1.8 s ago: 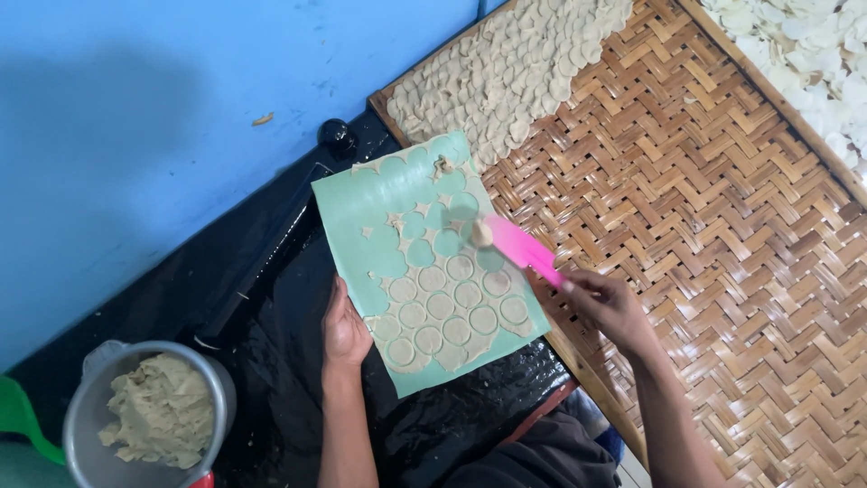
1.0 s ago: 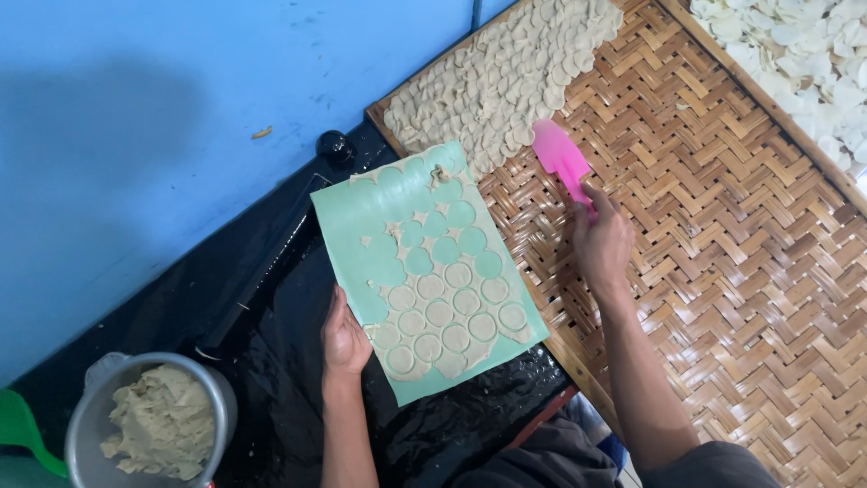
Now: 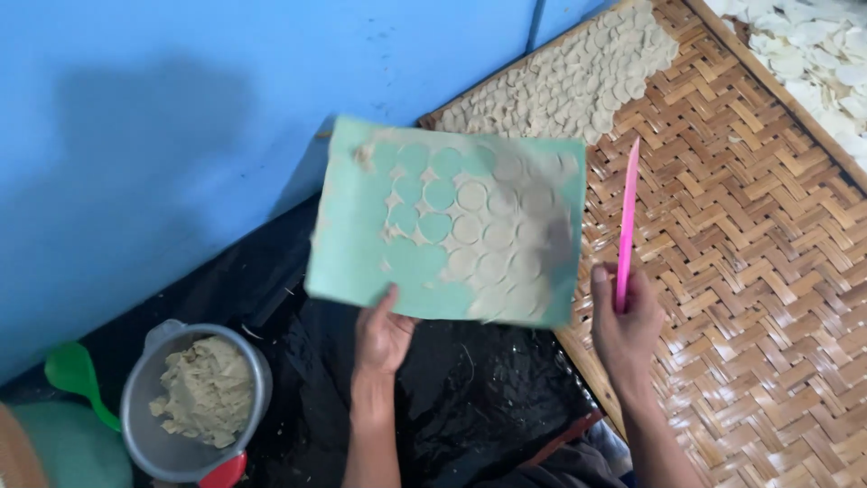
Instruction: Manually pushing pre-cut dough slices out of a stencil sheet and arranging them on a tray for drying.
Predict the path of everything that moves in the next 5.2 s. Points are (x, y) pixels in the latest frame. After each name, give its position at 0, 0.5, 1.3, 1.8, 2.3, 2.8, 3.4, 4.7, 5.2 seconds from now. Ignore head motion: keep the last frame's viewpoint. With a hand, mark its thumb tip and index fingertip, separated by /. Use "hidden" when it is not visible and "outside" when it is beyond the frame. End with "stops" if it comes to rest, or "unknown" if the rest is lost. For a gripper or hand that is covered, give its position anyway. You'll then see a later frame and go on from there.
mint green plastic sheet: (450, 224) (415, 274) (406, 319) (403, 320) (403, 316) (395, 305) (430, 228) (428, 293) (427, 294)
pink plastic spatula: (629, 224) (541, 236) (495, 285) (443, 246) (393, 321) (419, 321) (404, 321) (484, 274) (444, 295)
round dough slice: hidden hidden (433, 307) (431, 308) (432, 304) (434, 291) (434, 191) (402, 287) (400, 289)
round dough slice: hidden hidden (469, 306) (468, 305) (468, 301) (470, 285) (459, 156) (365, 274) (364, 276)
round dough slice: hidden hidden (498, 320) (495, 320) (494, 310) (493, 299) (492, 143) (346, 248) (345, 251)
round dough slice: hidden hidden (474, 342) (472, 343) (474, 333) (476, 322) (498, 176) (378, 237) (374, 239)
round dough slice: hidden hidden (457, 365) (455, 364) (455, 360) (476, 297) (506, 207) (403, 226) (399, 228)
round dough slice: hidden hidden (451, 328) (449, 328) hidden hidden (466, 188) (393, 261) (391, 263)
round dough slice: hidden hidden (416, 412) (415, 411) (417, 406) (427, 404) (520, 277) (455, 205) (447, 206)
round dough slice: hidden hidden (436, 387) (435, 385) (436, 382) (445, 374) (511, 241) (431, 217) (425, 218)
ragged clump of dough scraps: hidden hidden hidden (404, 237) (357, 279) (347, 272) (361, 237) (453, 339) (453, 337)
left hand: (391, 290)/(404, 272) (360, 323)/(360, 300) (328, 334)/(313, 318) (330, 334)/(312, 317) (324, 333)/(323, 320) (311, 335)/(322, 316) (385, 328)/(394, 307) (376, 323)/(370, 303) (375, 324)/(368, 306)
right hand: (596, 272)/(601, 269) (573, 283)/(574, 279) (530, 317)/(522, 294) (474, 276)/(465, 256) (467, 340)/(422, 324) (462, 354)/(463, 337) (433, 356)/(431, 319) (524, 319)/(520, 309) (481, 341)/(475, 309)

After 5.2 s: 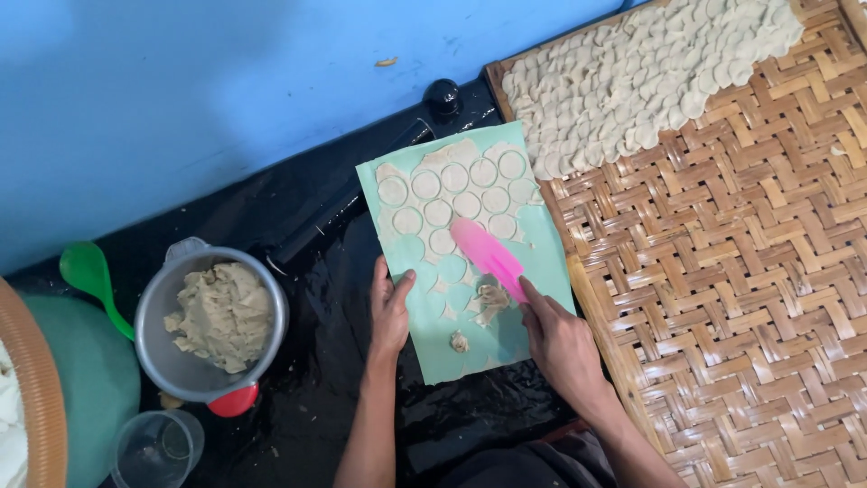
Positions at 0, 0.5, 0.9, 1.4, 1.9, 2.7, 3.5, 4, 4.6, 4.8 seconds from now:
mint green plastic sheet: (469, 252) (467, 252) (468, 253) (467, 254) (473, 264) (521, 276) (511, 270) (515, 270) (514, 271) (525, 278)
pink plastic spatula: (492, 256) (494, 253) (489, 256) (485, 261) (660, 198) (702, 176) (514, 233) (508, 237) (522, 221) (615, 195)
round dough slice: (442, 241) (441, 241) (441, 240) (443, 240) (647, 147) (671, 137) hidden hidden hidden hidden
round dough slice: (408, 221) (405, 220) (408, 221) (407, 221) (415, 224) (464, 223) (456, 221) (462, 220) (481, 195) (588, 152)
round dough slice: (393, 191) (392, 189) (394, 191) (393, 190) (401, 195) (457, 190) (449, 191) (454, 189) (452, 191) (465, 190)
round dough slice: (425, 184) (424, 184) (426, 184) (425, 185) (435, 190) (490, 191) (480, 189) (486, 190) (495, 191) (498, 192)
round dough slice: (454, 178) (453, 175) (455, 177) (454, 178) (463, 183) (519, 191) (509, 190) (514, 189) (524, 190) (528, 191)
round dough slice: (438, 213) (437, 211) (438, 211) (437, 213) (446, 218) (496, 221) hidden hidden hidden (502, 220)
round dough slice: (511, 164) (509, 163) (510, 165) (510, 166) (523, 172) (580, 190) (569, 188) (574, 188) (572, 189) (581, 191)
round dough slice: (484, 172) (481, 171) (482, 173) (482, 174) (494, 179) (550, 191) (539, 190) (544, 190) (543, 191) (558, 191)
ragged clump of dough scraps: (488, 301) (488, 299) (490, 301) (488, 302) (493, 310) (528, 320) (522, 316) (525, 317) (526, 317) (534, 321)
left hand: (411, 272)/(406, 253) (411, 273)/(406, 253) (413, 272)/(408, 251) (412, 272)/(408, 254) (416, 278)/(414, 251) (453, 269)/(456, 250) (449, 270)/(451, 246) (453, 270)/(452, 245) (454, 270)/(453, 249) (462, 271)/(463, 250)
right hand: (523, 311)/(522, 277) (527, 302)/(525, 275) (521, 298)/(521, 276) (524, 301)/(514, 291) (659, 248)/(660, 241) (704, 227)/(711, 216) (543, 282)/(542, 255) (536, 282)/(537, 258) (551, 274)/(545, 254) (626, 250)/(628, 232)

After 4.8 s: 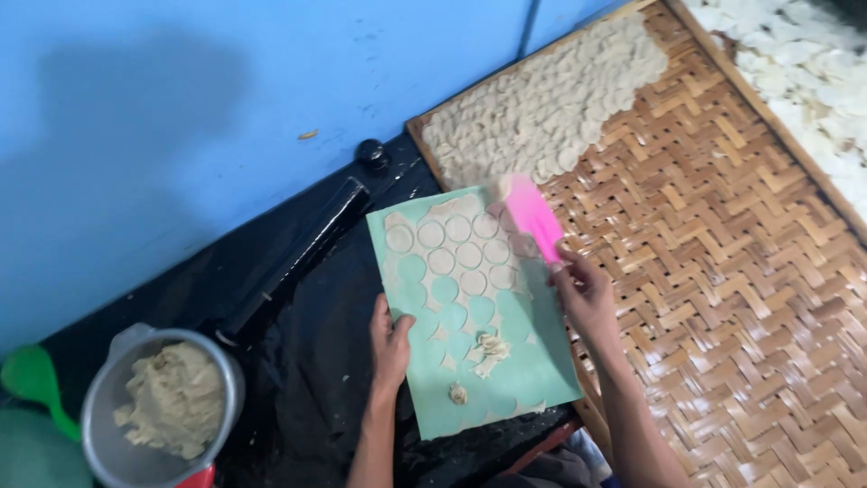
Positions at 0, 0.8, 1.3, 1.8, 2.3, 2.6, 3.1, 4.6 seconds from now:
mint green plastic sheet: (471, 312) (491, 310) (490, 308) (487, 311) (488, 312) (489, 313) (492, 314) (494, 307)
pink plastic spatula: (536, 220) (612, 185) (602, 196) (477, 252) (470, 253) (464, 255) (549, 215) (510, 243)
round dough slice: (504, 186) (583, 153) hidden hidden hidden hidden hidden hidden
round dough slice: (400, 239) (423, 233) (421, 236) (420, 239) (420, 240) (423, 238) (526, 178) hidden
round dough slice: (431, 235) (453, 232) (451, 233) hidden hidden hidden (454, 235) (455, 232)
round dough slice: (458, 229) (480, 229) (479, 230) hidden hidden hidden (481, 231) hidden
round dough slice: (440, 260) (462, 260) (460, 260) hidden hidden hidden (462, 262) (464, 259)
round dough slice: (505, 221) (537, 223) (533, 223) (533, 227) (533, 227) (535, 228) hidden (537, 221)
round dough slice: (485, 225) (509, 228) (505, 228) (505, 232) (506, 232) (509, 232) (509, 230) hidden
ragged clump of dough scraps: (488, 352) (503, 353) stops
left hand: (410, 316)/(408, 296) (426, 312)/(428, 291) stops
right hand: (556, 268)/(556, 251) (619, 226)/(625, 212) (611, 250)/(617, 224) (508, 299)/(504, 270) (502, 298)/(496, 268) (499, 301)/(495, 274) (564, 266)/(563, 245) (537, 289)/(536, 263)

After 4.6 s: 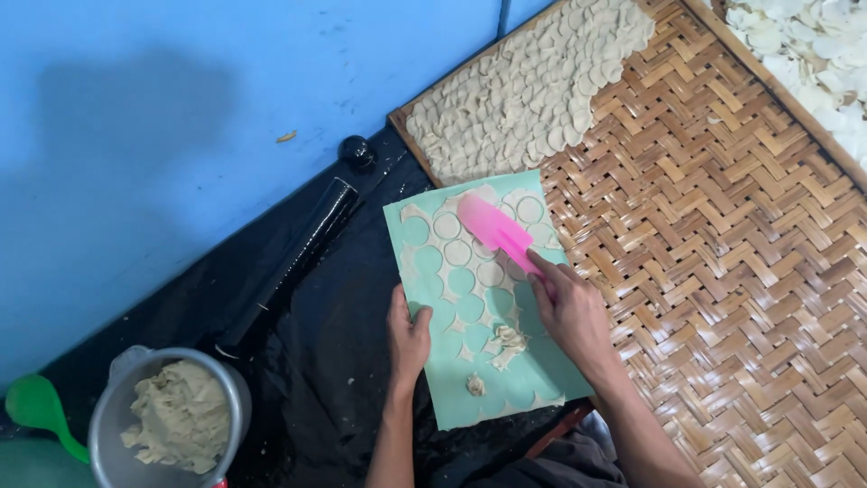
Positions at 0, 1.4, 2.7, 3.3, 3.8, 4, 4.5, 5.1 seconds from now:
pink plastic spatula: (501, 233) (565, 197) (527, 222) (523, 236) (515, 239) (506, 244) (509, 247) (603, 165)
round dough slice: (447, 225) (542, 158) hidden hidden hidden hidden hidden hidden
round dough slice: hidden (474, 219) (476, 220) (470, 220) (476, 217) (468, 218) (466, 206) (578, 129)
right hand: (531, 278)/(529, 252) (578, 243)/(579, 223) (555, 270)/(554, 247) (554, 281)/(551, 256) (542, 283)/(542, 263) (541, 288)/(535, 270) (546, 284)/(531, 270) (612, 219)/(615, 201)

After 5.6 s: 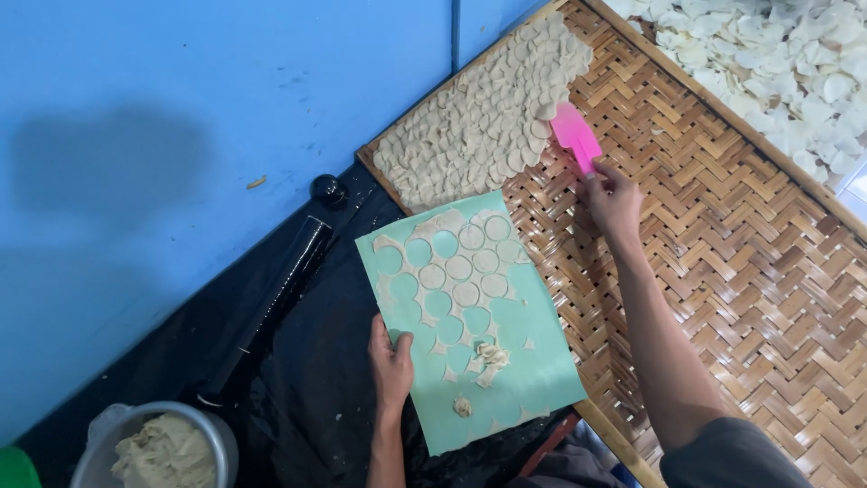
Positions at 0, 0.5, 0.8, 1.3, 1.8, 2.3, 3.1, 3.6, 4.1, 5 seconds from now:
pink plastic spatula: (578, 140) (592, 139) (497, 232) (482, 273) (482, 276) (471, 280) (499, 240) (587, 129) (590, 123) (548, 246)
round dough slice: (432, 277) (431, 276) (433, 277) (430, 275) (430, 275) (427, 275) (461, 219) (561, 98) hidden hidden
right hand: (590, 176)/(592, 165) (610, 192)/(611, 163) (537, 271)/(532, 249) (521, 307)/(513, 285) (521, 307)/(511, 286) (513, 312)/(506, 290) (537, 283)/(528, 268) (597, 171)/(602, 156) (606, 167)/(608, 142) (570, 286)/(570, 264)

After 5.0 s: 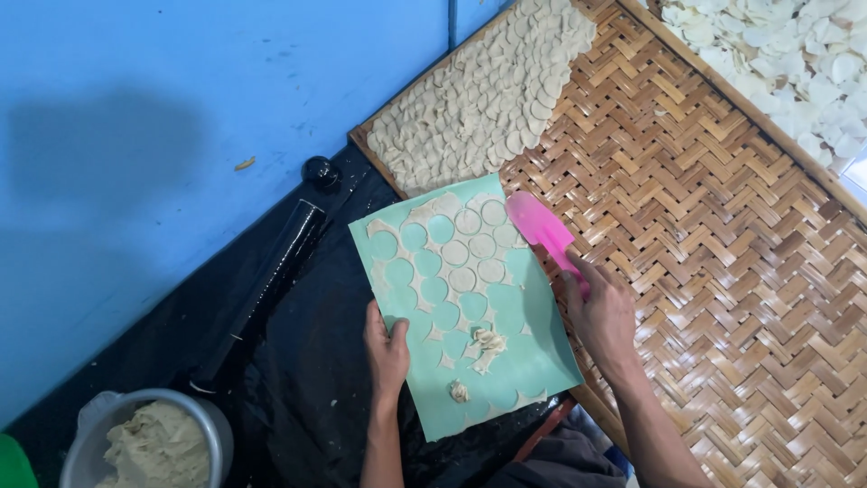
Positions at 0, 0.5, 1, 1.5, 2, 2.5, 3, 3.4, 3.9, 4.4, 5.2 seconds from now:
pink plastic spatula: (547, 233) (540, 232) (523, 232) (597, 139) (601, 80) (600, 89) (523, 228) (523, 229) (510, 233) (515, 222) (606, 74)
round dough slice: (493, 213) (492, 211) (484, 206) (574, 106) (584, 45) hidden hidden hidden hidden hidden hidden
round dough slice: (467, 221) (466, 220) (466, 218) (469, 218) (469, 218) (466, 218) (469, 216) (469, 219) (465, 217) (474, 193) (580, 42)
right hand: (569, 274)/(569, 252) (566, 272)/(563, 252) (559, 273)/(552, 262) (607, 190)/(606, 175) (608, 120)/(612, 108) (619, 140)/(624, 114) (556, 268)/(553, 248) (555, 270)/(552, 251) (544, 273)/(538, 255) (550, 264)/(542, 250) (614, 111)/(617, 98)

